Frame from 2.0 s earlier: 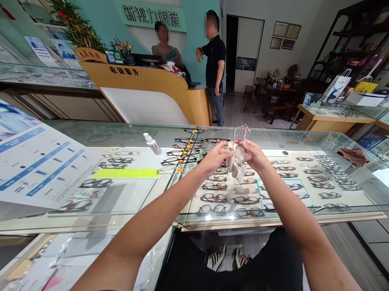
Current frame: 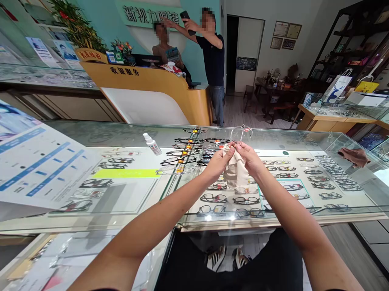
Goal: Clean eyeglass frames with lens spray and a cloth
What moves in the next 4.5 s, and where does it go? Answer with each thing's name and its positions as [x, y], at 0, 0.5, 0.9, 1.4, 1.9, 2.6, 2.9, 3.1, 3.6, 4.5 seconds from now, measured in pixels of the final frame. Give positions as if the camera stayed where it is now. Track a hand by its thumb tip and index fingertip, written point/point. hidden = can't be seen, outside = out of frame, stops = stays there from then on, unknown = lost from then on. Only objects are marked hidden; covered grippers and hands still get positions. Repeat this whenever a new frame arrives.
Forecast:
beige cleaning cloth: [235, 166] [236, 165] [234, 164] [229, 159] [231, 159] [232, 159] [231, 159] [233, 156] [231, 158] [230, 159]
left hand: [236, 147]/[237, 154] [239, 159]/[239, 154] [241, 152]/[236, 150] [237, 149]/[234, 145] [230, 143]/[236, 147] [237, 153]/[236, 145] [237, 146]/[235, 147] [234, 145]/[235, 147] [233, 144]/[235, 146] [233, 150]/[233, 147]
right hand: [235, 145]/[233, 146] [242, 139]/[239, 143] [237, 144]/[236, 146] [234, 146]/[234, 147] [236, 146]/[235, 147] [238, 141]/[236, 144] [236, 145]/[235, 146] [237, 144]/[236, 146] [235, 147]/[235, 148] [232, 149]/[233, 150]

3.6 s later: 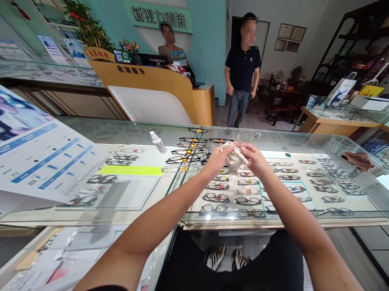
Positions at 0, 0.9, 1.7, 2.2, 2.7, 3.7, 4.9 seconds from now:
clear eyeglass frames: [239, 141] [237, 142] [240, 141] [243, 141] [238, 141] [252, 138] [238, 141]
beige cleaning cloth: [235, 158] [235, 160] [238, 159] [236, 158] [236, 160] [236, 157] [226, 153]
left hand: [238, 145]/[240, 146] [238, 151]/[238, 147] [235, 157]/[240, 151] [241, 161]/[242, 149] [240, 153]/[237, 154] [233, 157]/[233, 154] [223, 141]/[223, 138]
right hand: [240, 148]/[240, 148] [238, 149]/[237, 150] [242, 145]/[241, 148] [243, 145]/[242, 147] [237, 149]/[238, 152] [254, 136]/[252, 139] [244, 145]/[246, 150]

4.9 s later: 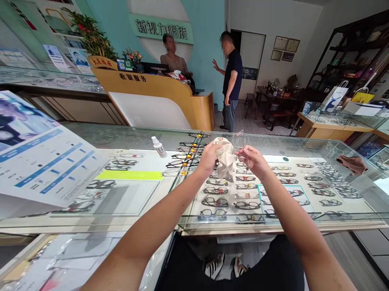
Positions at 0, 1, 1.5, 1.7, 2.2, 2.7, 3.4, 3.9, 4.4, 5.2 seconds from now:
beige cleaning cloth: [225, 157] [236, 164] [227, 157] [226, 155] [227, 155] [227, 153] [229, 156] [225, 157] [232, 161] [228, 163]
left hand: [223, 146]/[222, 143] [244, 162]/[243, 154] [226, 139]/[227, 145] [223, 143]/[230, 142] [228, 150]/[231, 146] [222, 151]/[219, 152] [232, 150]/[232, 145] [238, 155]/[230, 151] [239, 157]/[235, 151] [237, 159]/[231, 152]
right hand: [243, 149]/[244, 154] [242, 148]/[240, 152] [236, 153]/[237, 158] [238, 151]/[238, 157] [238, 150]/[238, 154] [235, 152]/[238, 157] [237, 153]/[237, 158] [231, 160]/[233, 165] [238, 155]/[238, 162] [234, 160]/[233, 164]

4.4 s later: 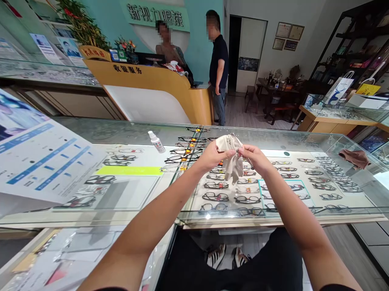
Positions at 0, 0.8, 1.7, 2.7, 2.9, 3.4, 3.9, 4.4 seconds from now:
clear eyeglass frames: [235, 145] [233, 146] [232, 145] [241, 138] [241, 138] [240, 140] [236, 142] [235, 146]
beige cleaning cloth: [232, 156] [228, 158] [225, 162] [235, 158] [231, 150] [205, 144] [212, 149] [219, 137]
left hand: [239, 152]/[235, 146] [238, 154]/[231, 147] [229, 135]/[225, 144] [239, 148]/[240, 145] [233, 142]/[231, 135] [214, 138]/[216, 140] [213, 126]/[214, 147] [226, 142]/[228, 136]
right hand: [238, 149]/[238, 157] [234, 155]/[233, 159] [231, 155]/[234, 160] [244, 141]/[243, 146] [244, 141]/[242, 146] [243, 141]/[242, 148] [240, 145]/[240, 152] [238, 150]/[240, 156]

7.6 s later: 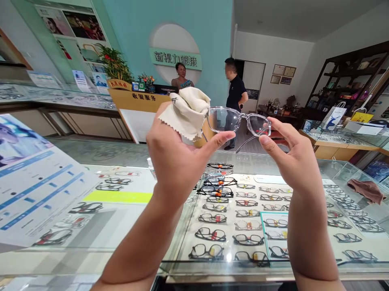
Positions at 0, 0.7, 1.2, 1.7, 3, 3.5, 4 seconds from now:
clear eyeglass frames: [240, 122] [239, 124] [238, 120] [241, 120] [232, 121] stops
beige cleaning cloth: [186, 112] [186, 113] [189, 109] [196, 111] [178, 111] stops
left hand: [235, 133]/[203, 109] [235, 134]/[204, 108] [228, 124]/[207, 113] [232, 129]/[213, 117] [228, 130]/[206, 107] [227, 127]/[193, 100] [234, 134]/[214, 109]
right hand: [261, 137]/[261, 114] [256, 136]/[254, 121] [256, 133]/[261, 116] [256, 133]/[270, 109] [252, 134]/[254, 116] stops

